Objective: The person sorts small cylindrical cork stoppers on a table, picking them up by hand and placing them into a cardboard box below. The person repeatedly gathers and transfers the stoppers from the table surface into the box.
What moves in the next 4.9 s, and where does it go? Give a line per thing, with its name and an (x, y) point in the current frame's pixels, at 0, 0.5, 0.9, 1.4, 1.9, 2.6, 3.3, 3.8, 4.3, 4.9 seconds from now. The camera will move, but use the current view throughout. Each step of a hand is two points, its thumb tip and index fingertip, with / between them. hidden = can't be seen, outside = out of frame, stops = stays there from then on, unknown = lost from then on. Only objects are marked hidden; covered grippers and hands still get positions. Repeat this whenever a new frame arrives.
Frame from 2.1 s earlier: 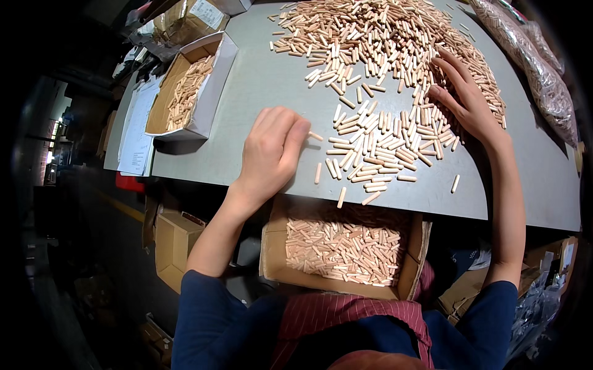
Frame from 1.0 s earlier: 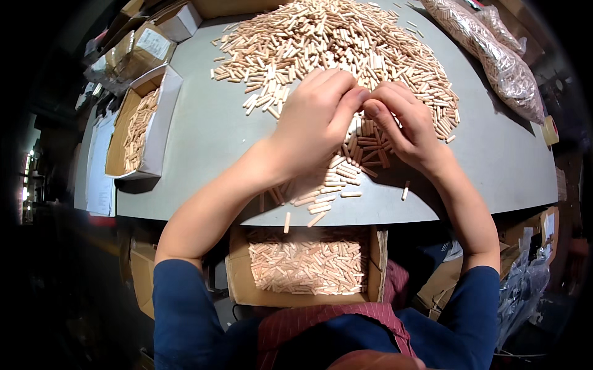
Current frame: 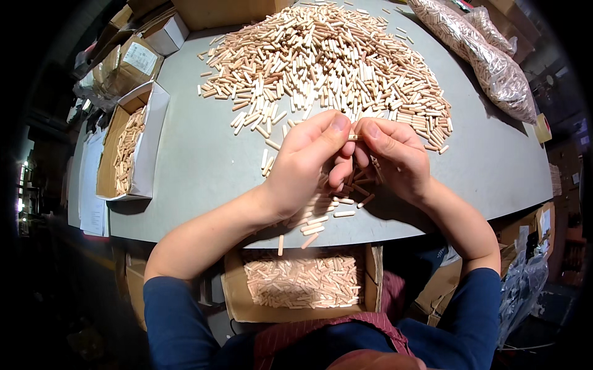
small cylindrical cork stopper: (353, 137) (349, 124) (346, 120) (346, 121) (346, 130) (342, 143) (348, 121) hidden hidden hidden
left hand: (343, 118)/(349, 150) (337, 111)/(343, 133) (351, 128)/(344, 123) (349, 128)/(340, 129) (349, 136)/(338, 135) (340, 144)/(336, 142) (344, 122)/(338, 129) (314, 100)/(312, 108) (278, 121)/(272, 131) (278, 172)/(272, 180)
right hand: (372, 122)/(361, 159) (365, 125)/(358, 155) (361, 123)/(350, 154) (357, 129)/(351, 157) (354, 138)/(345, 159) (345, 151)/(344, 174) (360, 121)/(362, 157) (387, 100)/(386, 119) (414, 75)/(408, 92) (407, 74)/(406, 94)

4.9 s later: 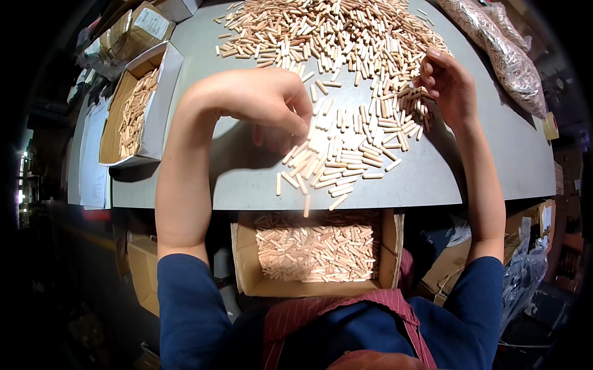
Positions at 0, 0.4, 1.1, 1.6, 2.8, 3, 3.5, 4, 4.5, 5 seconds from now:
left hand: (303, 131)/(295, 140) (299, 156)/(288, 160) (303, 215)/(311, 212) (333, 97)/(340, 103) (328, 192)/(326, 192) (371, 111)/(378, 115) (364, 198)/(400, 124) (366, 158)/(390, 91) (376, 165)/(392, 101) (356, 195)/(373, 115)
right hand: (433, 50)/(431, 69) (430, 52)/(425, 65) (428, 56)/(423, 74) (424, 54)/(420, 67) (417, 57)/(415, 78) (417, 55)/(412, 73) (418, 52)/(410, 67) (416, 47)/(406, 54) (419, 42)/(407, 53) (409, 48)/(403, 64)

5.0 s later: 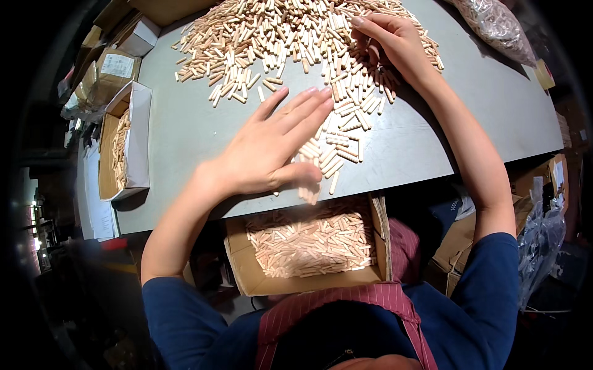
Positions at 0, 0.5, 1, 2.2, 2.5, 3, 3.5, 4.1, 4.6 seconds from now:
small cylindrical cork stopper: hidden (255, 173) hidden (94, 128) hidden hidden hidden hidden hidden
left hand: (322, 186)/(329, 100) (175, 124)/(235, 99) (263, 158)/(270, 120) (93, 136)/(88, 132) (223, 151)/(204, 113) (337, 195)/(327, 103) (317, 237)/(339, 172) (387, 178)/(409, 130) (321, 254)/(343, 219)
right hand: (355, 20)/(356, 38) (360, 19)/(356, 32) (357, 18)/(357, 34) (361, 19)/(361, 36) (361, 19)/(360, 33) (358, 16)/(348, 24) (354, 19)/(351, 31) (361, 12)/(357, 26) (349, 20)/(350, 34)

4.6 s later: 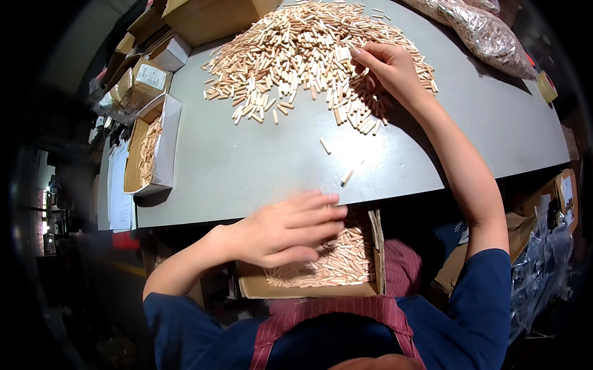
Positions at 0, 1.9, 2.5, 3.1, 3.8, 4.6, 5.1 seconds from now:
small cylindrical cork stopper: hidden hidden hidden hidden (341, 87) (197, 36) hidden
small cylindrical cork stopper: hidden hidden hidden (321, 152) (321, 152) (321, 152) (233, 192)
left hand: (317, 257)/(339, 227) (363, 112)/(353, 104) (360, 95)/(347, 88) (341, 86)/(342, 84) (335, 96)/(336, 100) (199, 47)/(212, 44) (249, 194)/(238, 187)
right hand: (352, 52)/(355, 64) (381, 75)/(374, 71) (370, 70)/(372, 83) (354, 73)/(350, 81) (348, 67)/(344, 87) (370, 47)/(362, 61) (356, 55)/(353, 69)

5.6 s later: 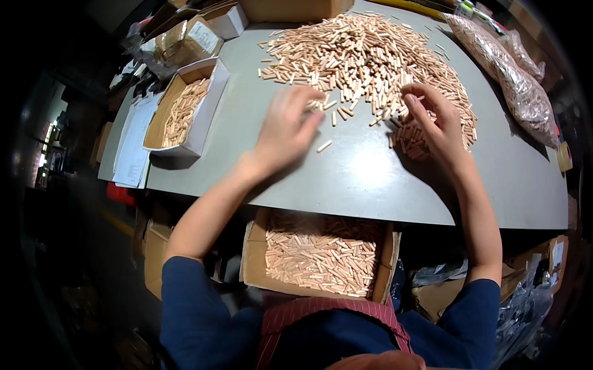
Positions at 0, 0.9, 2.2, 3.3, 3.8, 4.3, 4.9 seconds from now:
small cylindrical cork stopper: hidden hidden hidden hidden hidden (384, 169) (366, 136)
left hand: (320, 116)/(322, 99) (319, 95)/(324, 79) (344, 133)/(331, 89) (343, 173)/(360, 133) (311, 84)/(316, 79) (315, 94)/(319, 89) (325, 111)/(332, 107)
right hand: (408, 100)/(405, 90) (375, 131)/(385, 93) (348, 129)/(349, 95) (392, 106)/(385, 100) (390, 167)/(394, 149) (392, 173)/(398, 157) (374, 128)/(376, 125)

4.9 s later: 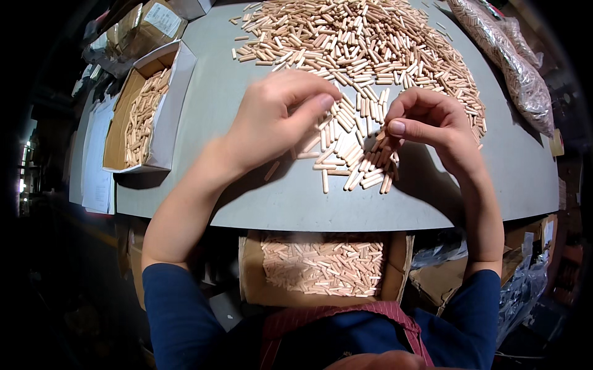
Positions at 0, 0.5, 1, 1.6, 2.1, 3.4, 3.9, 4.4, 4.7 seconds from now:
small cylindrical cork stopper: (382, 135) (367, 139) (356, 157) hidden hidden hidden hidden hidden hidden
left hand: (327, 102)/(333, 96) (353, 151)/(356, 145) (344, 158)/(342, 154) (258, 80)/(259, 72) (307, 129)/(307, 131) (295, 139)/(288, 150) (291, 211)/(306, 212) (309, 125)/(307, 130) (319, 150)/(327, 154)
right hand: (394, 127)/(393, 121) (379, 131)/(381, 128) (367, 158)/(365, 146) (400, 110)/(396, 101) (397, 141)/(383, 131) (402, 142)/(400, 145) (398, 203)/(390, 202) (392, 135)/(387, 137) (386, 147)/(379, 149)

